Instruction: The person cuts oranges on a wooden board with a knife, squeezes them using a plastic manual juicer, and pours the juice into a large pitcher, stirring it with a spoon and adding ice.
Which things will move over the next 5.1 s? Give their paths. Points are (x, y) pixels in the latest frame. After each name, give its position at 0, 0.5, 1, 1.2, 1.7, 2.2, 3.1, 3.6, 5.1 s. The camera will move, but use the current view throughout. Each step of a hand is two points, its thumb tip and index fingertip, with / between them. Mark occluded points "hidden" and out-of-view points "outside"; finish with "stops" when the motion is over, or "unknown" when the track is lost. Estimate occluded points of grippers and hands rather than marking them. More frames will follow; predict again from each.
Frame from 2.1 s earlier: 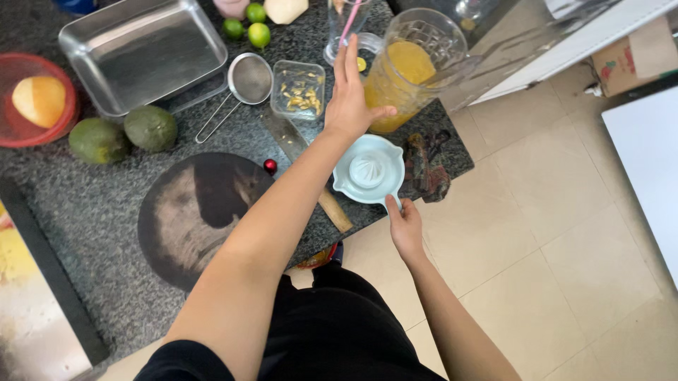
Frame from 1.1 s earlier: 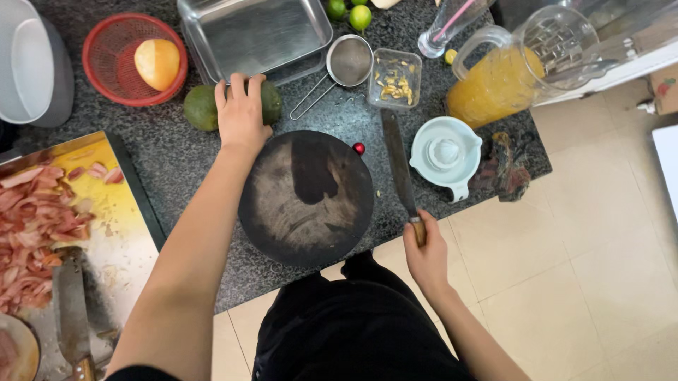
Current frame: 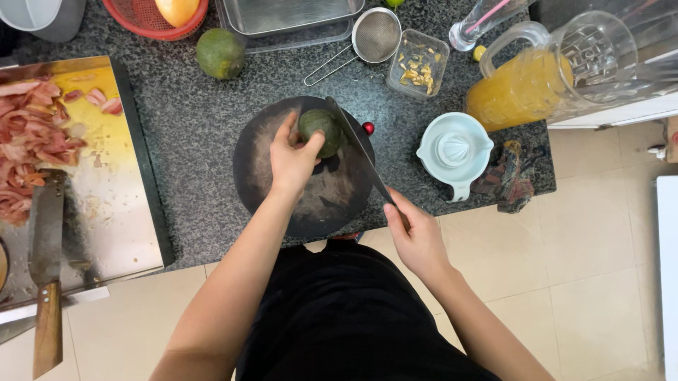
wooden-handled kitchen knife: (367, 164) (365, 181) (345, 159) (334, 147) (349, 173) (408, 151) (447, 150) (427, 162) (412, 124)
green-skinned orange (whole, then half): (321, 131) (319, 133) (319, 134) (321, 134) (313, 132) (295, 144) (312, 109) stops
green-skinned orange half: hidden hidden hidden hidden (332, 125) (332, 125) (395, 81) (392, 75) (417, 170)
left hand: (320, 134)/(293, 114) (319, 133)/(297, 115) (322, 135)/(299, 114) (321, 136)/(301, 115) (314, 132)/(296, 112) (308, 176)/(272, 121) (389, 106)/(392, 57) (403, 99)/(399, 53) (397, 190)/(394, 136)
right hand: (387, 208)/(385, 187) (387, 223)/(385, 198) (370, 201)/(368, 178) (356, 187)/(354, 166) (363, 204)/(361, 184) (411, 195)/(417, 171) (438, 196)/(444, 179) (423, 207)/(429, 192) (444, 161)/(414, 159)

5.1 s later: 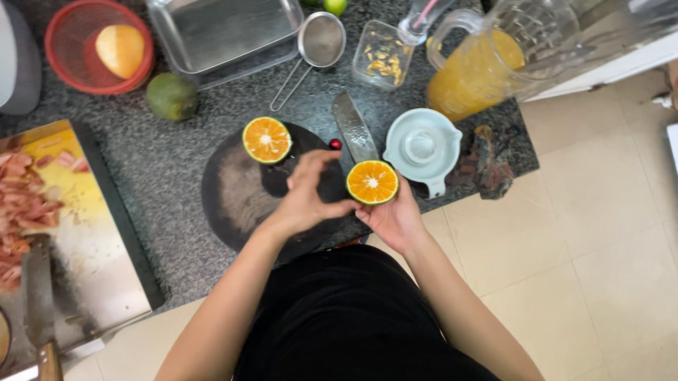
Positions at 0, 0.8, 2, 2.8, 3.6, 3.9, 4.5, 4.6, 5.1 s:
wooden-handled kitchen knife: (358, 138) (351, 149) (233, 199) (236, 219) (207, 193) (226, 190) (316, 213) (328, 152) (331, 144)
green-skinned orange half: (372, 182) (316, 158) stops
green-skinned orange (whole, then half): (172, 96) (172, 96) (205, 172) (217, 169) (217, 170) (218, 169) (208, 198) (210, 201) (205, 207)
left hand: (350, 208)/(338, 155) (319, 188)/(310, 128) (210, 172)/(174, 158) (213, 177)/(190, 162) (213, 181)/(192, 166) (214, 181)/(191, 163) (210, 226)/(180, 171) (214, 233)/(177, 176) (217, 234)/(179, 184)
right hand: (397, 169)/(366, 172) (363, 176)/(365, 168) (261, 239)/(262, 213) (272, 262)/(271, 235) (237, 233)/(234, 211) (248, 225)/(248, 207) (311, 228)/(316, 204) (339, 203)/(346, 183) (343, 192)/(343, 176)

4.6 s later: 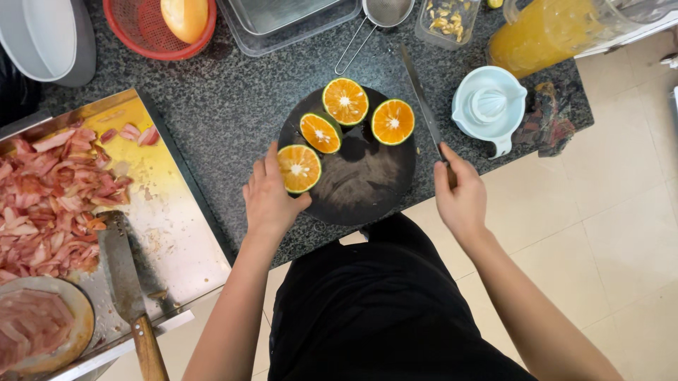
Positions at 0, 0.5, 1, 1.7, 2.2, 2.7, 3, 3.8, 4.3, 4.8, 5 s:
wooden-handled kitchen knife: (427, 114) (414, 109) (456, 103) stops
light blue plastic juicer: (488, 104) (488, 104) (488, 104) (473, 109) (476, 108) (482, 111) (485, 112) (489, 107) (492, 108) stops
green-skinned orange (whole, then half): (298, 168) (302, 174) (527, 162) (596, 95) (529, 108) (511, 106) (503, 106) (526, 105) (512, 103) (512, 98) (515, 96)
left hand: (307, 199)/(272, 142) (315, 200)/(281, 149) (517, 200)/(507, 137) (509, 151)/(491, 149) (485, 153)/(473, 157) (489, 156)/(478, 159) (492, 156)/(480, 160) (491, 152)/(478, 150) (489, 153)/(475, 151) (492, 157)/(477, 159) (490, 158)/(475, 159)
right hand: (438, 166)/(444, 146) (426, 157)/(427, 141) (533, 136)/(485, 139) (559, 89)/(546, 80) (499, 120)/(499, 102) (488, 118)/(487, 107) (486, 124)/(485, 115) (505, 113)/(501, 86) (505, 123)/(497, 116) (493, 102)/(503, 102) (498, 92)/(507, 95)

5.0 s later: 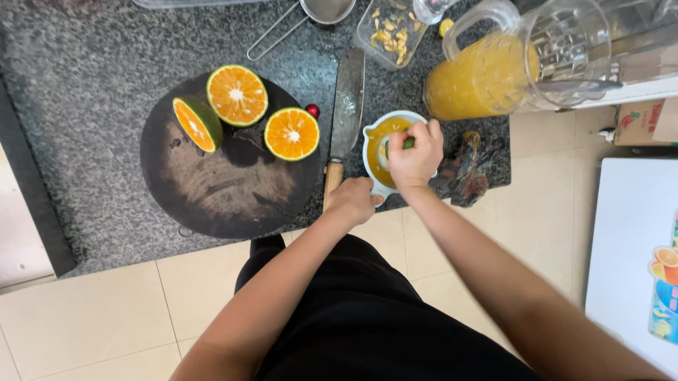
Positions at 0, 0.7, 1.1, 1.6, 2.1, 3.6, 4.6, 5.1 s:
green-skinned orange (whole, then half): (408, 144) (406, 132) (405, 144) (400, 143) (405, 128) (412, 149) (414, 120) (411, 147)
left hand: (381, 200)/(370, 196) (384, 192)/(373, 186) (385, 190)/(374, 184) (384, 189)/(374, 183) (385, 188)/(374, 184) (381, 187)/(366, 176) stops
right hand: (401, 133)/(408, 139) (402, 118)/(409, 124) (406, 164)/(399, 140) (393, 156)/(399, 145) (400, 112)/(414, 115) (411, 173)/(399, 146) (407, 101)/(420, 105) (409, 172)/(396, 143)

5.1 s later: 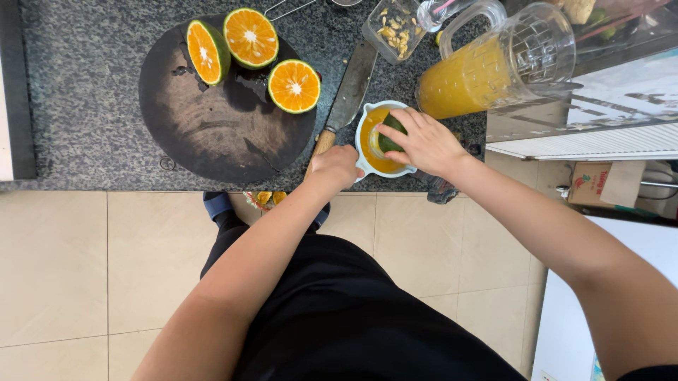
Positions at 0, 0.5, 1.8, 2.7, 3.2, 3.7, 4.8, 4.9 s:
green-skinned orange (whole, then half): (393, 133) (384, 124) (386, 137) (430, 130) (430, 149) (396, 225) hidden hidden
left hand: (363, 174)/(352, 163) (361, 172)/(351, 164) (358, 173)/(350, 164) (359, 179)/(349, 170) (358, 178)/(347, 170) (340, 166)/(340, 147) (293, 131)/(308, 57) (288, 127)/(316, 53)
right hand: (389, 158)/(380, 128) (377, 121)/(387, 115) (378, 149)/(384, 123) (459, 110)/(439, 104) (453, 125)/(427, 121) (415, 203)/(392, 202) (358, 199)/(357, 193) (355, 193)/(352, 187)

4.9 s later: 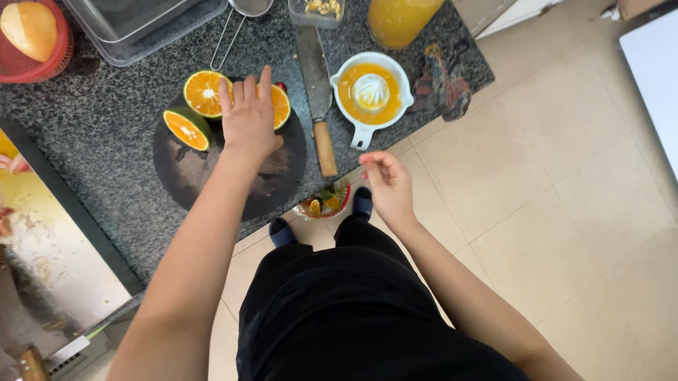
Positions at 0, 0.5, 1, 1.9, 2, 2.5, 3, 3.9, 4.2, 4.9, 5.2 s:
light blue plastic juicer: (371, 91) (371, 91) (376, 96) (376, 97) (377, 98) (383, 107) (383, 110) (382, 104) (383, 106) (383, 111) (387, 110)
green-skinned orange half: (271, 107) (405, 121) (419, 87) (364, 90) (364, 91) (360, 90) (361, 85) (361, 94) (358, 89) stops
left hand: (280, 140)/(263, 65) (404, 158)/(382, 78) (393, 136)/(347, 103) (362, 132)/(359, 142) (363, 132)/(359, 143) (369, 140)/(363, 151) stops
right hand: (368, 162)/(363, 159) (412, 101)/(377, 113) (421, 60)/(401, 71) (370, 109)/(356, 93) (372, 110)/(360, 98) (359, 111)/(364, 105) (362, 83)/(369, 83) (375, 120)/(359, 100) (364, 114)/(365, 103) (353, 91)/(359, 90) (357, 107)/(361, 103)

